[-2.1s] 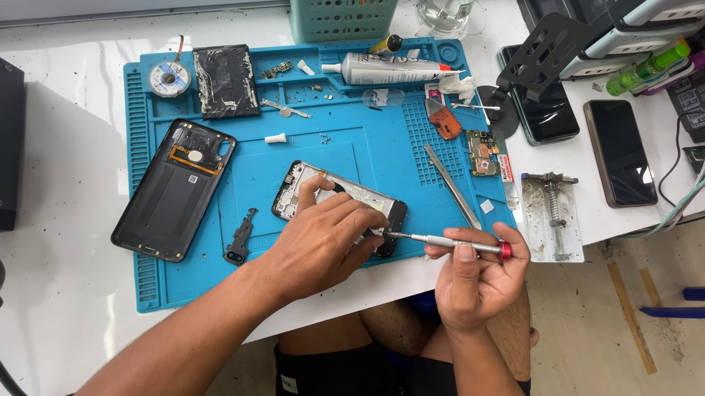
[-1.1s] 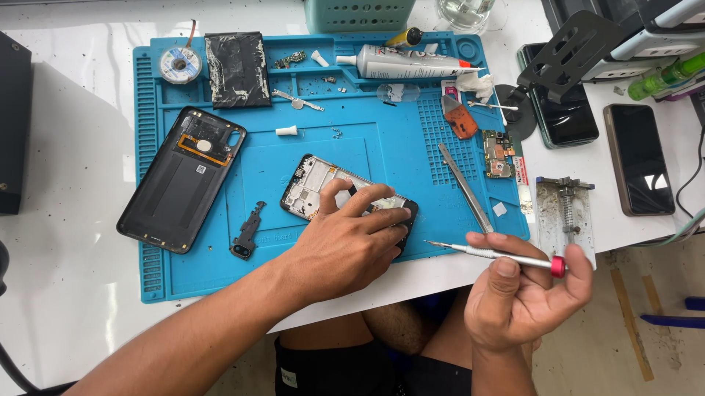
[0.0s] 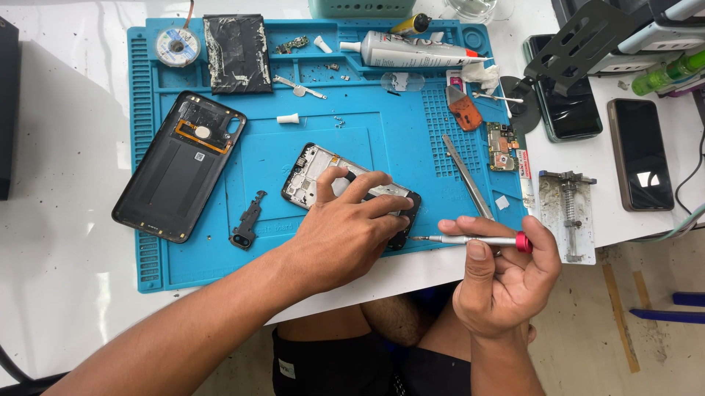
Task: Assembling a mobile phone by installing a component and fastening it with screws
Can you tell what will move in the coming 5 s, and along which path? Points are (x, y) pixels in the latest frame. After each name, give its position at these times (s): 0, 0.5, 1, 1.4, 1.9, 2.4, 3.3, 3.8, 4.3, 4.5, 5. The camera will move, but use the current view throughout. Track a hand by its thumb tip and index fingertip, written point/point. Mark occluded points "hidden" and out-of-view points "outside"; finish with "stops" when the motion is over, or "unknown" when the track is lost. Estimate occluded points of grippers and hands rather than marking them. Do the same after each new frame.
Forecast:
silver precision screwdriver with red cap: (471, 240) (455, 241) (454, 238) (467, 236) (455, 236) (447, 224) (445, 219) (442, 227) (441, 232) (437, 231) (446, 227)
right hand: (479, 243)/(525, 219) (462, 245)/(502, 215) (460, 242)/(498, 212) (474, 238)/(511, 210) (459, 240)/(492, 208) (439, 225)/(456, 197) (404, 236)/(458, 195) (428, 241)/(443, 211) (403, 252)/(450, 218) (421, 242)/(435, 217) (424, 238)/(450, 209)

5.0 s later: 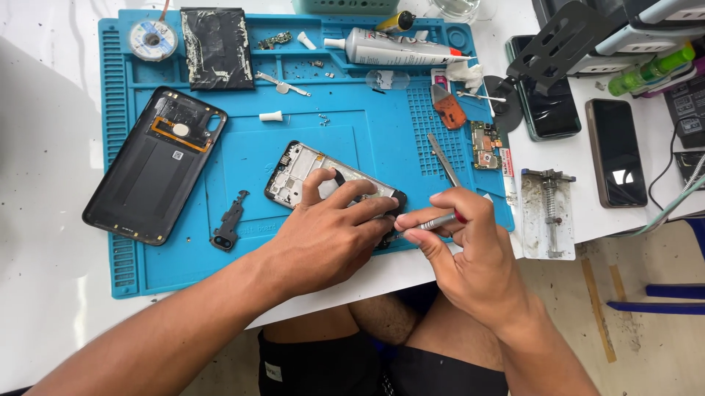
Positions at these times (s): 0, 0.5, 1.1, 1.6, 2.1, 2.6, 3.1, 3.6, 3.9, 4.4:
silver precision screwdriver with red cap: (433, 223) (450, 230) (477, 228) (477, 227) (471, 233) (468, 244) (465, 246) (466, 245) (468, 234) (478, 199)
left hand: (374, 228)/(380, 228) (378, 238)/(376, 236) (381, 236)/(390, 233) (384, 237)/(391, 237) (404, 230)/(397, 236) (308, 116)/(315, 106) (321, 117)/(314, 124) (330, 117)/(308, 131) (376, 161)/(366, 166) (392, 174)/(401, 186)
right hand: (411, 235)/(437, 205) (428, 244)/(463, 201) (487, 229)/(519, 200) (490, 231)/(520, 202) (490, 235)/(519, 208) (481, 243)/(509, 212) (481, 247)/(509, 217) (482, 246)/(511, 217) (491, 237)/(510, 206) (501, 212)/(534, 181)

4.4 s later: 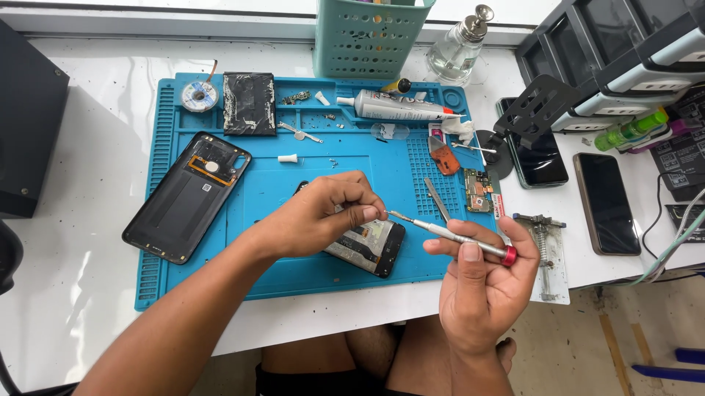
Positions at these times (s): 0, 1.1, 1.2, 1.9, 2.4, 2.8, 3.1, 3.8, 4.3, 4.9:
silver precision screwdriver with red cap: (454, 235) (446, 237) (447, 235) (455, 242) (452, 226) (447, 222) (434, 206) (427, 204) (432, 200) (439, 201)
tiny metal screw: (388, 212) (383, 224) (384, 226) (388, 240) (400, 226) stops
left hand: (378, 210)/(387, 221) (375, 221)/(372, 233) (377, 224)/(377, 234) (380, 225)/(393, 233) (379, 244)/(385, 234) stops
right hand: (474, 248)/(502, 221) (461, 241)/(494, 214) (465, 239)/(501, 215) (455, 239)/(505, 219) (447, 222)/(486, 198) (439, 221)/(474, 192) (422, 207)/(452, 167) (421, 208)/(436, 169) (427, 197)/(445, 163) (422, 202)/(452, 168)

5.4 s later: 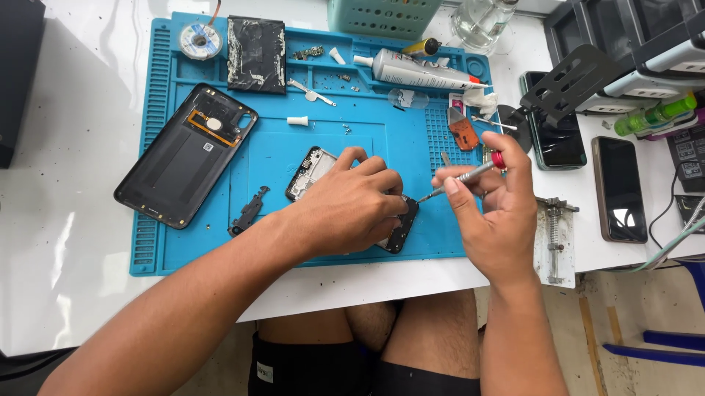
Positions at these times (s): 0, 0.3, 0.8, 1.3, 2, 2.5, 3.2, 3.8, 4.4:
silver precision screwdriver with red cap: (462, 179) (472, 193) (480, 239) (482, 240) (475, 245) (472, 243) (490, 253) (490, 259) (491, 261)
left hand: (394, 222)/(393, 215) (399, 195)/(388, 197) (337, 130)/(346, 128) (338, 137)/(342, 138) (348, 143)/(337, 140) (345, 139)/(345, 139) (413, 225)/(411, 219) (413, 234)/(418, 235) (420, 243)/(423, 243)
right hand: (450, 179)/(481, 137) (458, 192)/(501, 159) (469, 237)/(521, 225) (473, 240)/(522, 230) (467, 245)/(513, 231) (467, 242)/(513, 229) (490, 251)/(540, 245) (490, 260)/(541, 252) (489, 261)/(544, 257)

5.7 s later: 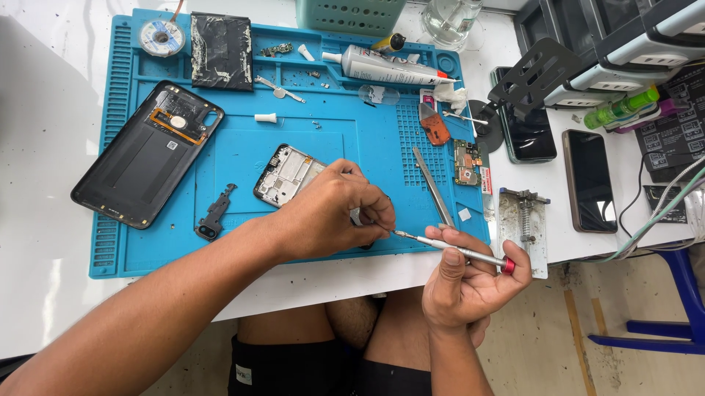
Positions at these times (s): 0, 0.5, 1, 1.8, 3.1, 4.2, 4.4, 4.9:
silver precision screwdriver with red cap: (456, 249) (449, 244) (437, 243) (436, 242) (410, 196) (410, 193) (407, 201) (406, 210)
left hand: (387, 238)/(389, 231) (371, 214)/(389, 208) (366, 197)/(362, 177) (364, 191)/(355, 182) (368, 207)/(361, 190) (365, 200)/(360, 184) (368, 198)/(367, 181) (368, 200)/(376, 169)
right hand: (453, 248)/(505, 245) (447, 243)/(496, 240) (431, 241)/(476, 234) (432, 240)/(475, 234) (384, 201)/(412, 161) (380, 206)/(415, 165) (395, 214)/(411, 170) (399, 223)/(411, 181)

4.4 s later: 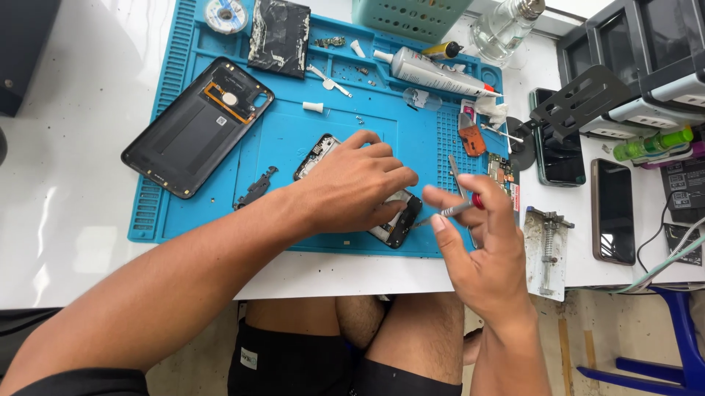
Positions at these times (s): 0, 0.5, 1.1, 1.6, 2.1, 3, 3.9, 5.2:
silver precision screwdriver with red cap: (451, 211) (447, 221) (454, 222) (452, 219) (454, 223) (464, 250) (465, 248) (465, 254)
left hand: (403, 204)/(405, 187) (403, 206)/(416, 177) (406, 201)/(416, 174) (405, 200)/(417, 175) (403, 193)/(409, 175) (404, 191)/(395, 184) (414, 247)/(378, 224) (405, 245)/(381, 235)
right hand: (436, 223)/(460, 182) (437, 232)/(456, 192) (442, 235)/(467, 194) (436, 231)/(459, 194) (434, 234)/(471, 198) (449, 251)/(505, 243) (451, 250)/(507, 241) (450, 250)/(502, 253)

